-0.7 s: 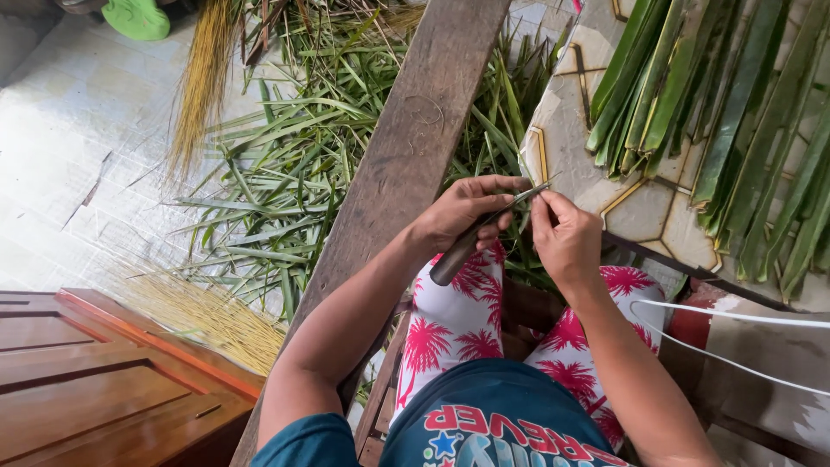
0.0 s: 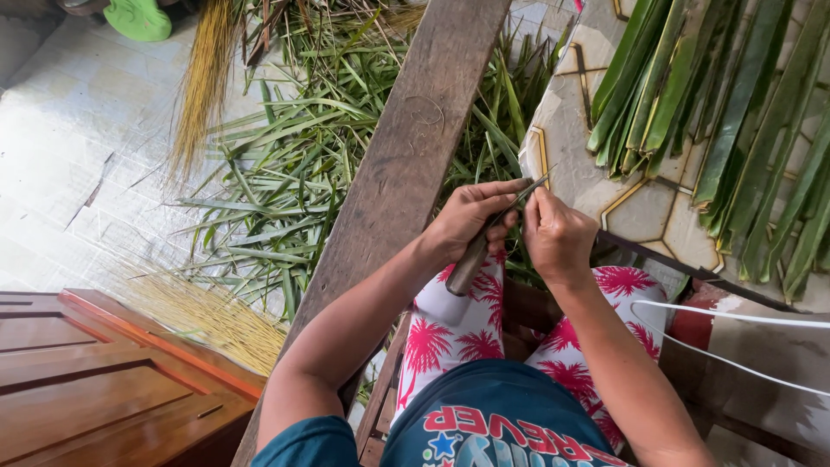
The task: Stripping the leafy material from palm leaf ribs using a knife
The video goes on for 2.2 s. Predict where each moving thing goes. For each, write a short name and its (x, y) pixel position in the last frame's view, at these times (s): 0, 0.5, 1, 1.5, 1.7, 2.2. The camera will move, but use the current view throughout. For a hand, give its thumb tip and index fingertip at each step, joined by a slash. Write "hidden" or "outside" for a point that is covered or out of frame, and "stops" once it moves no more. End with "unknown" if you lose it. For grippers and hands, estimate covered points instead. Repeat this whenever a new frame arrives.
small knife with dark wooden handle: (484, 237) (475, 224) (437, 189) (479, 230) (477, 231) (450, 201)
left hand: (513, 198)/(526, 183) (496, 182)/(505, 165) (443, 145)/(448, 126) (507, 195)/(518, 181) (506, 196)/(517, 184) (460, 157)/(467, 142)

